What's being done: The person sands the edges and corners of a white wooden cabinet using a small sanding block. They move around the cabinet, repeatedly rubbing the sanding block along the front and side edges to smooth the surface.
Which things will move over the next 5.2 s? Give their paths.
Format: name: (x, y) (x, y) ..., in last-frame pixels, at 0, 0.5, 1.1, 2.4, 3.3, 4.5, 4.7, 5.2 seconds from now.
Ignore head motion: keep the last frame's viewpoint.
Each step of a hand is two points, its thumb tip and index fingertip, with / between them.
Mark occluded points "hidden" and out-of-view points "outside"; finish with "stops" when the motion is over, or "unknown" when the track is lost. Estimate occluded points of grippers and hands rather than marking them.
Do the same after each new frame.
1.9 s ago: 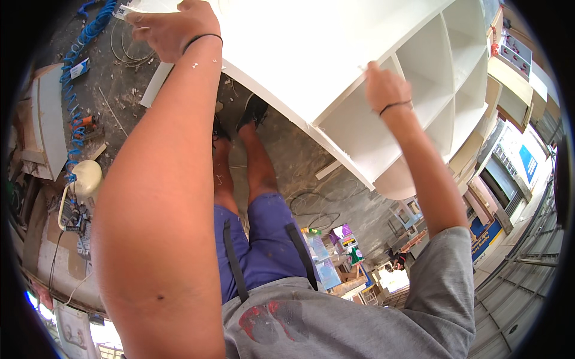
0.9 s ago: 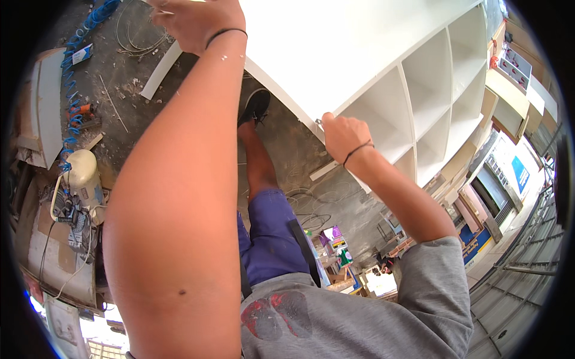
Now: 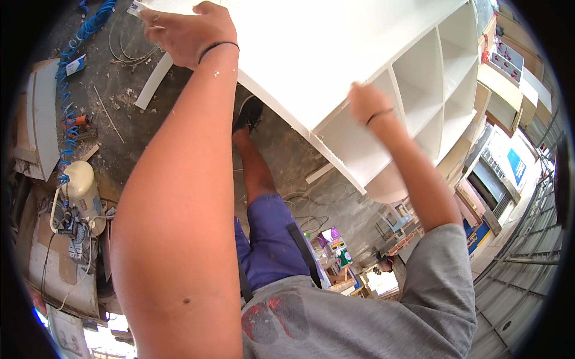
small flat metal scraper blade: (352, 87) (375, 72) (407, 45) (355, 79) (339, 103) (388, 47) (346, 96) (417, 72)
left hand: (202, 9)/(146, 17) (197, 13)/(142, 20) (193, 16)/(140, 21) (196, 17)/(141, 23) (200, 15)/(143, 22) (194, 18)/(139, 28) stops
right hand: (351, 97)/(352, 98) (372, 81)/(375, 82) (397, 54)/(399, 56) (365, 83)/(367, 81) (351, 103)/(355, 102) (395, 53)/(397, 54) (362, 92)/(361, 89) (415, 73)/(416, 76)

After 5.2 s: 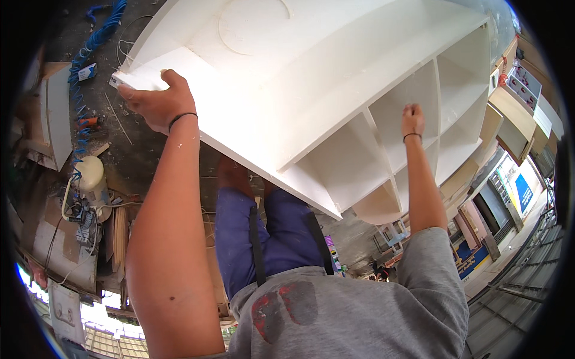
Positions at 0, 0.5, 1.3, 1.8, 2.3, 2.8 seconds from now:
small flat metal scraper blade: (411, 102) (388, 115) (384, 115) (384, 112) (380, 105) (380, 111)
left hand: (165, 73)/(120, 87) (264, 138)/(257, 110) (284, 173)/(281, 161) (281, 160)/(275, 154) (361, 93)/(354, 77) (334, 73)/(327, 80)
right hand: (408, 104)/(410, 106) (385, 119)/(383, 121) (383, 120)/(380, 121) (382, 117)/(378, 117) (377, 111)/(374, 111) (378, 116)/(374, 117)

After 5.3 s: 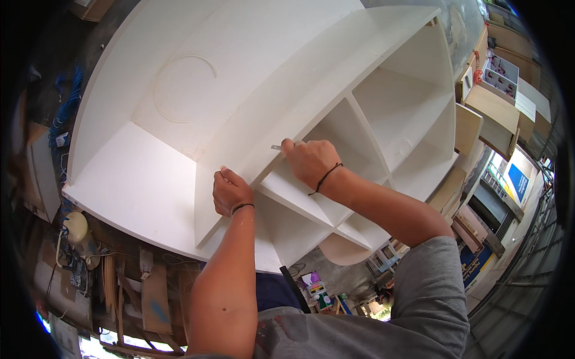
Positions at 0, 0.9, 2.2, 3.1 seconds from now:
small flat metal scraper blade: (278, 147) (404, 51) (292, 129) (316, 104)
right hand: (299, 141)/(305, 139) (389, 55)/(394, 57) (322, 112)/(326, 110) (338, 103)/(340, 103)

